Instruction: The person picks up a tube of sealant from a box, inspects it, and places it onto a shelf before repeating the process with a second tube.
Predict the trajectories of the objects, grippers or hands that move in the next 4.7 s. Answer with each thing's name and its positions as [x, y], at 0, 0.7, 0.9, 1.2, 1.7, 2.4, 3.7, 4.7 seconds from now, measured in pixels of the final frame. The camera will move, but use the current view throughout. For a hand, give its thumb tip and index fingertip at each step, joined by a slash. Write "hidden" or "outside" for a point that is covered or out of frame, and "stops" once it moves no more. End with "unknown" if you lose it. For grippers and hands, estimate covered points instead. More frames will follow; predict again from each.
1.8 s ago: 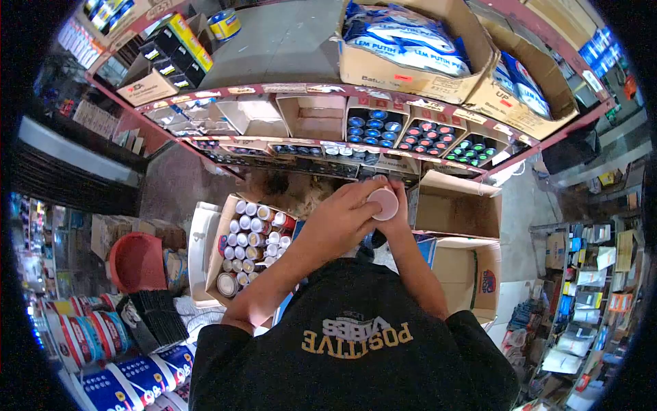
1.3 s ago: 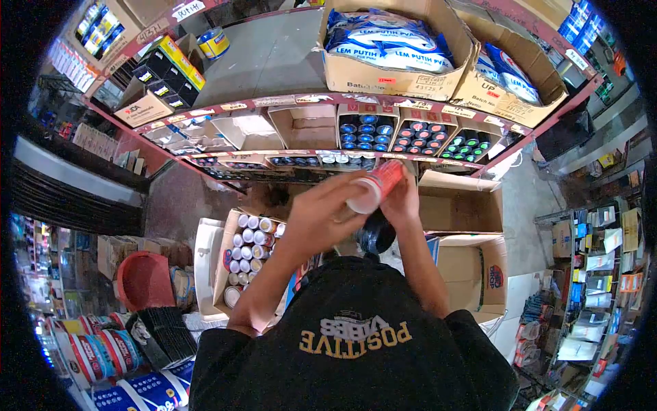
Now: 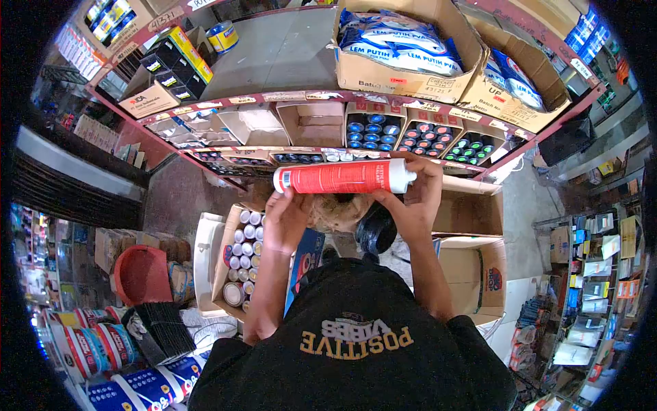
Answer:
red and white sealant tube: [344, 177] [351, 190] [352, 200] [348, 194] [349, 189] [352, 202] [338, 216] [356, 223]
left hand: [287, 188]/[295, 171] [352, 220]/[316, 173] [360, 227]/[330, 179] [349, 222]/[312, 167] [317, 210]/[292, 175] [271, 199]/[292, 195] [338, 231]/[331, 188] [376, 229]/[368, 191]
right hand: [368, 196]/[408, 164] [389, 176]/[376, 167] [370, 186]/[356, 176] [374, 179]/[361, 171] [419, 177]/[399, 161] [396, 198]/[407, 175] [328, 245]/[335, 196] [396, 195]/[391, 167]

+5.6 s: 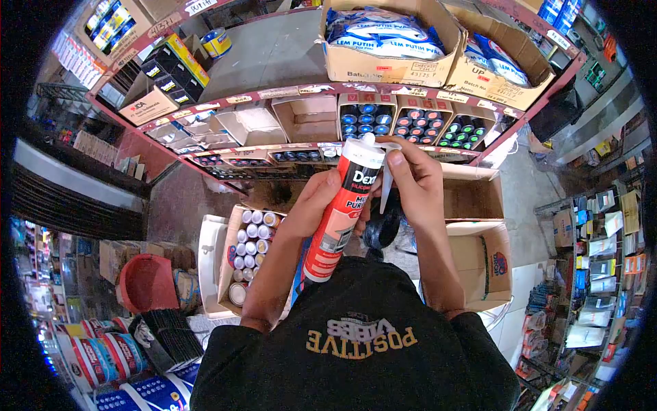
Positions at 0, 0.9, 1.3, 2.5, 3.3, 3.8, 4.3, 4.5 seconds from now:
red and white sealant tube: [342, 211] [352, 191] [354, 186] [311, 177] [313, 177] [339, 143] [363, 76] [368, 59]
left hand: [332, 170]/[371, 188] [376, 205]/[362, 157] [375, 207]/[359, 151] [335, 194]/[360, 161] [336, 192]/[355, 177] [336, 161]/[343, 113] [307, 75]/[322, 24] [307, 56]/outside
right hand: [390, 151]/[373, 143] [394, 167]/[377, 140] [391, 184]/[370, 141] [380, 212]/[371, 157] [373, 225]/[381, 161] [362, 184]/[396, 137] [395, 139]/[436, 83] [402, 128]/[441, 61]

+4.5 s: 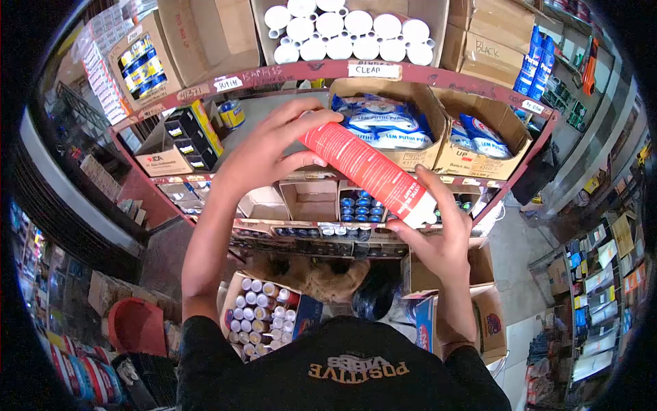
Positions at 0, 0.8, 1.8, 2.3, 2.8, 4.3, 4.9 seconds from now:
red and white sealant tube: [368, 169] outside outside [364, 1] outside outside outside
left hand: [321, 162]/[335, 114] [343, 17]/outside [342, 12]/outside [338, 8]/outside [336, 10]/outside [332, 10]/outside [336, 10]/outside
right hand: [391, 223]/[422, 169] [401, 11]/outside outside [381, 3]/outside [381, 8]/outside outside outside

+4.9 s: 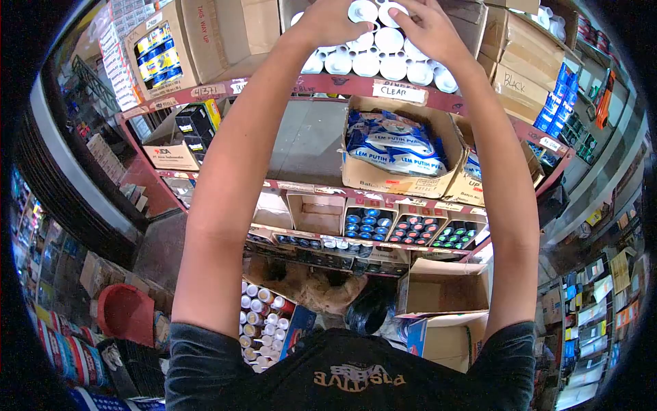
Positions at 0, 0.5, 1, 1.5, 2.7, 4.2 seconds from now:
red and white sealant tube: [393, 13] [392, 15] [393, 16] [402, 18] [410, 18] [398, 18]
left hand: [368, 24]/outside [370, 26]/outside [361, 23]/[363, 0] [357, 21]/outside [364, 22]/[370, 4] [366, 22]/outside
right hand: [395, 13]/[395, 1] [393, 11]/outside [405, 10]/outside [407, 12]/outside [422, 24]/[403, 19] [412, 23]/[413, 9]

